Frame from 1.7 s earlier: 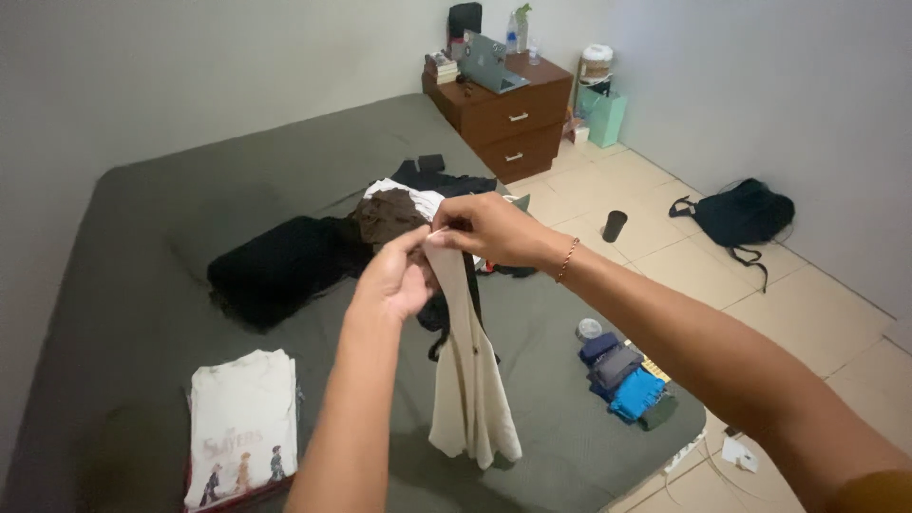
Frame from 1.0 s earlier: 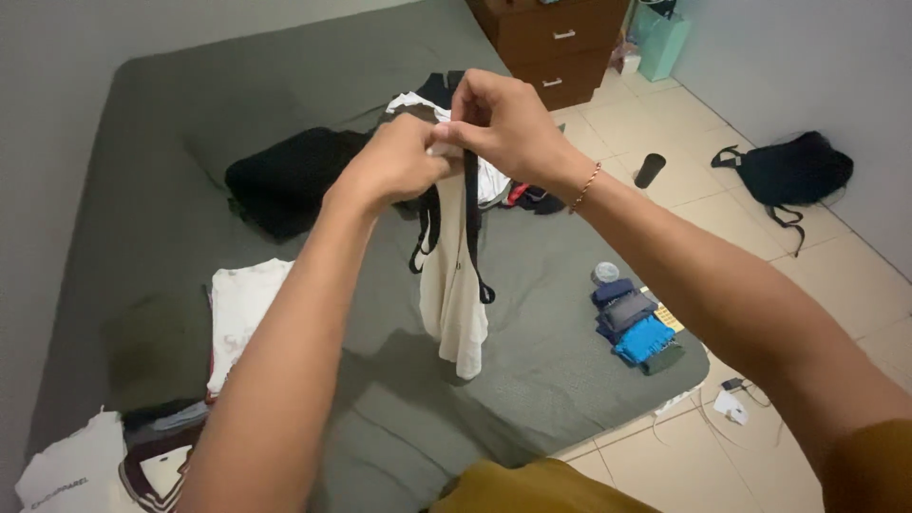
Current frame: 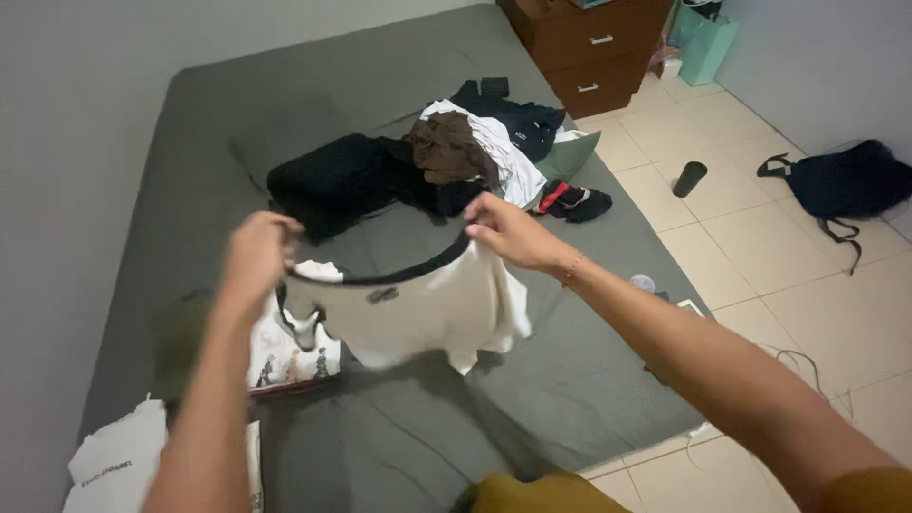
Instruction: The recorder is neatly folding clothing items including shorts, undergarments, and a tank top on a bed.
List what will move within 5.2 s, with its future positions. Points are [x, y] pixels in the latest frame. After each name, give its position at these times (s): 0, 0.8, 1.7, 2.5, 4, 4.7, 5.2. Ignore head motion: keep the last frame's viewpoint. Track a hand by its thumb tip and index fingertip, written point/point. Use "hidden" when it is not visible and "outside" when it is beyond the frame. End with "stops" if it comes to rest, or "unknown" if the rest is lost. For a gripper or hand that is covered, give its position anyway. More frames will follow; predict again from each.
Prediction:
white tank top with dark trim: [413, 311] [448, 304] [430, 295] [447, 290] [468, 295] [455, 317] [463, 353]
left hand: [279, 225]/[299, 225] [358, 224]/[359, 232] [322, 259]/[316, 256] [335, 257]/[333, 260] [380, 286]/[376, 280] [409, 405]/[407, 397] [383, 485]/[383, 475]
right hand: [470, 233]/[470, 222] [513, 284]/[507, 275] [569, 212]/[557, 202] [589, 198]/[583, 181] [586, 177]/[588, 173] [612, 297]/[606, 310] [629, 386]/[629, 386]

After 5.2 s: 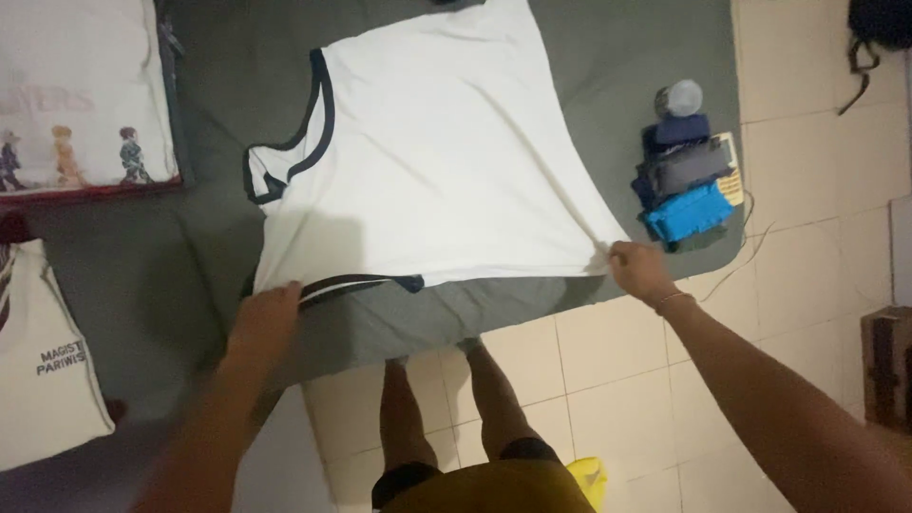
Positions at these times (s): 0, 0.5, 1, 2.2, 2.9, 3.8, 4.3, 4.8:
white tank top with dark trim: [428, 164] [424, 173] [404, 186] [414, 174] [410, 171] [362, 170] [354, 186] [358, 192]
left hand: [290, 308]/[292, 293] [279, 307]/[280, 305] [408, 298]/[404, 304] [389, 301]/[388, 312] [249, 216]/[229, 214] [182, 187]/[175, 186] [186, 200]/[181, 199] [165, 180]/[154, 186]
right hand: [614, 258]/[613, 256] [605, 263]/[599, 263] [583, 271]/[576, 265] [585, 264]/[581, 262] [471, 75]/[470, 55] [307, 77]/[292, 68] [311, 60]/[310, 62] [324, 53]/[326, 39]

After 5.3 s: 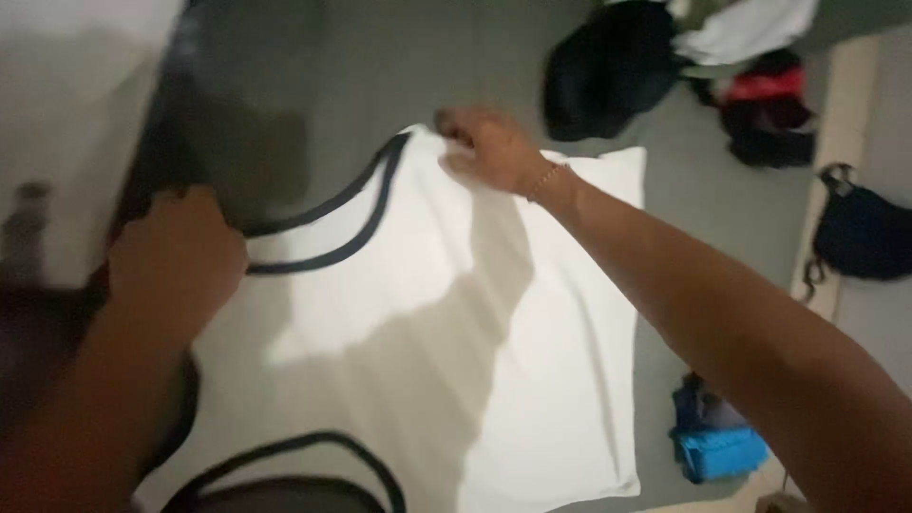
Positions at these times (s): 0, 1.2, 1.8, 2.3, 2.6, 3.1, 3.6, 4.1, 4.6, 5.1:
white tank top with dark trim: [435, 342] [453, 332] [552, 294] [593, 301] [588, 300] [596, 318] [603, 291] [612, 305] [602, 274] [570, 299]
left hand: [240, 224]/[220, 222] [394, 145]/[385, 138] [645, 153]/[644, 135] [626, 151]/[625, 151] [629, 159]/[634, 152] [650, 173]/[654, 160] [653, 146]/[649, 132] [677, 138]/[684, 123] [667, 402]/[683, 362] [526, 473]/[537, 436]
right hand: [451, 159]/[454, 126] [650, 138]/[650, 135] [662, 393]/[664, 398] [681, 433]/[678, 420] [666, 438]/[666, 434] [675, 447]/[662, 444] [675, 454]/[668, 461] [697, 451]/[694, 476] [697, 455]/[690, 467] [727, 472]/[724, 481]

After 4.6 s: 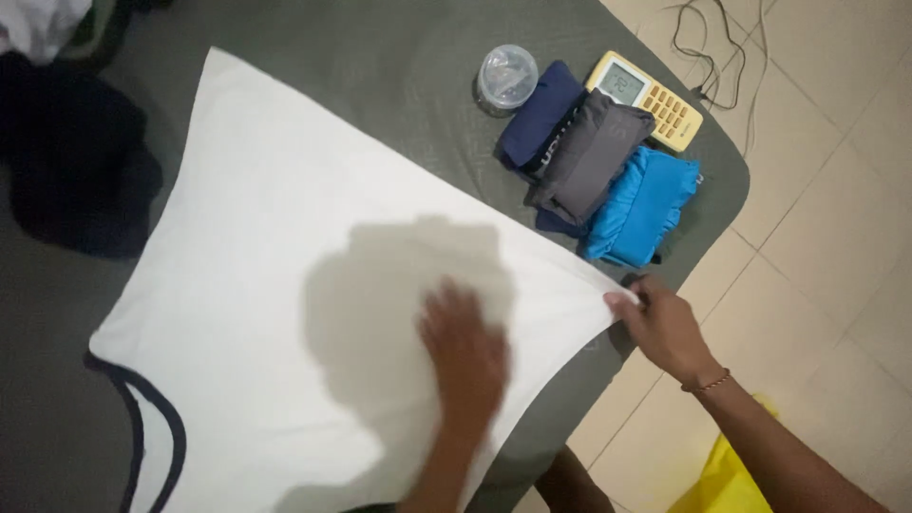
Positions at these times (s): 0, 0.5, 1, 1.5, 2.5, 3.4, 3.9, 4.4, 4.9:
white tank top with dark trim: [306, 342] [349, 346] [327, 364] [301, 371] [276, 448] [283, 412] [271, 386] [296, 391] [262, 396]
left hand: [501, 330]/[467, 289] [472, 494]/[453, 458] [476, 475]/[471, 472] outside outside [342, 456]/[278, 460] outside outside outside/[365, 496]
right hand: [606, 301]/[626, 301] [649, 283]/[670, 276] [629, 254]/[648, 245] [503, 384]/[495, 346] [324, 365]/[297, 319] [342, 333]/[318, 289] [417, 299]/[410, 240] [570, 329]/[526, 296] [546, 273]/[537, 252]

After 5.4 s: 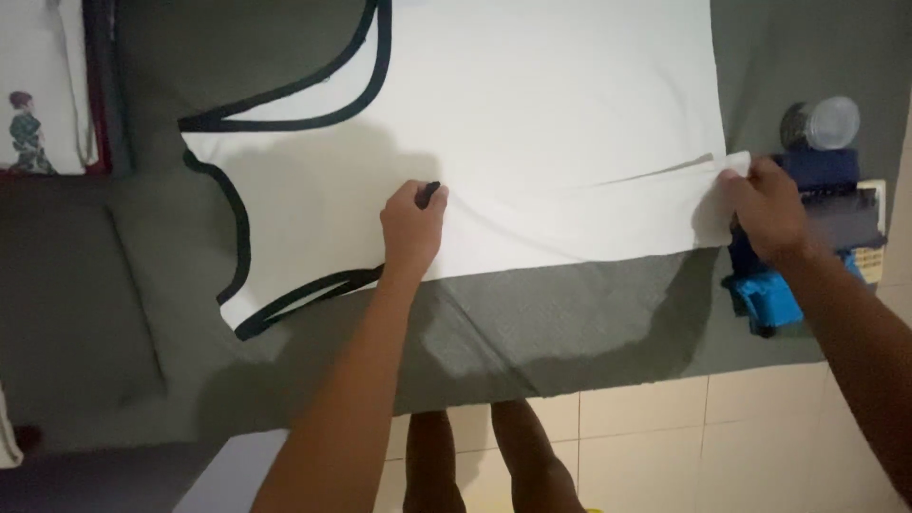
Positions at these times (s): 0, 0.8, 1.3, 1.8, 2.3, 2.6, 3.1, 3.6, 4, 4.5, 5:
white tank top with dark trim: [470, 128] [479, 136] [489, 143] [482, 133] [473, 137] [460, 130] [463, 133] [477, 182] [481, 189] [488, 189] [468, 195]
left hand: [444, 191]/[435, 200] [416, 294]/[404, 307] [461, 270]/[440, 287] [460, 231]/[447, 250] [446, 250]/[415, 218] [410, 314]/[404, 263] [435, 301]/[458, 265] [413, 350]/[448, 315] [327, 318]/[305, 278] [277, 350]/[250, 305] [568, 320]/[591, 285]
right hand: [723, 175]/[728, 186] [748, 209]/[750, 218] [762, 217]/[762, 216] [775, 177]/[772, 181] [740, 197]/[771, 181] [704, 212]/[726, 224] [731, 221]/[719, 223] [755, 284]/[735, 289] [732, 307]/[740, 306] [596, 312]/[613, 268] [663, 248]/[658, 234]

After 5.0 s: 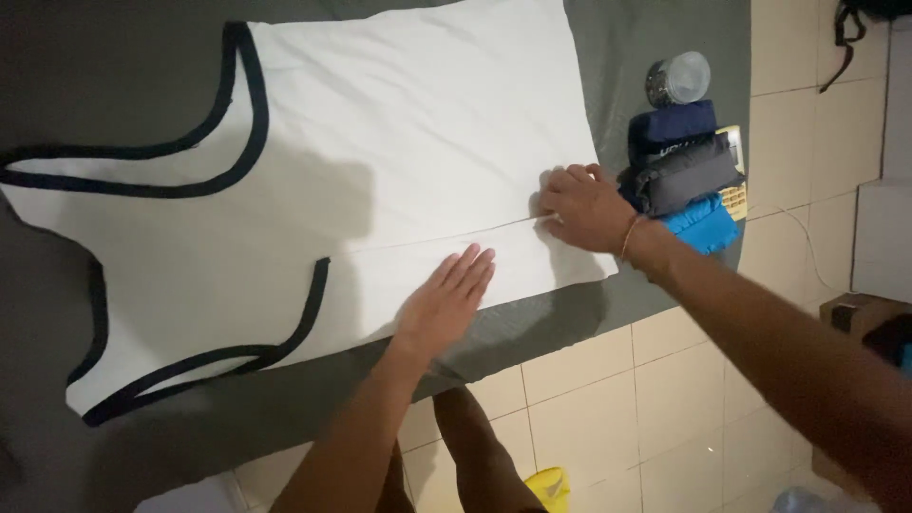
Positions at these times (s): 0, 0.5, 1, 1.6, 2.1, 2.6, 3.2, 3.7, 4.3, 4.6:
white tank top with dark trim: [349, 192] [342, 195] [351, 214] [352, 216] [341, 222] [337, 232] [339, 238] [346, 238] [315, 245] [321, 245]
left hand: [472, 302]/[489, 263] [462, 291]/[450, 243] [372, 213]/[338, 174] [298, 100]/[256, 53] [225, 91]/[214, 92] [289, 222]/[283, 208] [296, 240]/[289, 228] [307, 256]/[304, 245] [309, 261]/[285, 251] [321, 291]/[311, 280]
right hand: [548, 217]/[542, 204] [583, 191]/[585, 181] [483, 254]/[485, 200] [526, 61]/[507, 13] outside [555, 159]/[554, 150] [572, 169]/[572, 161] [577, 187]/[578, 185] [517, 248]/[508, 235] [422, 254]/[405, 223]

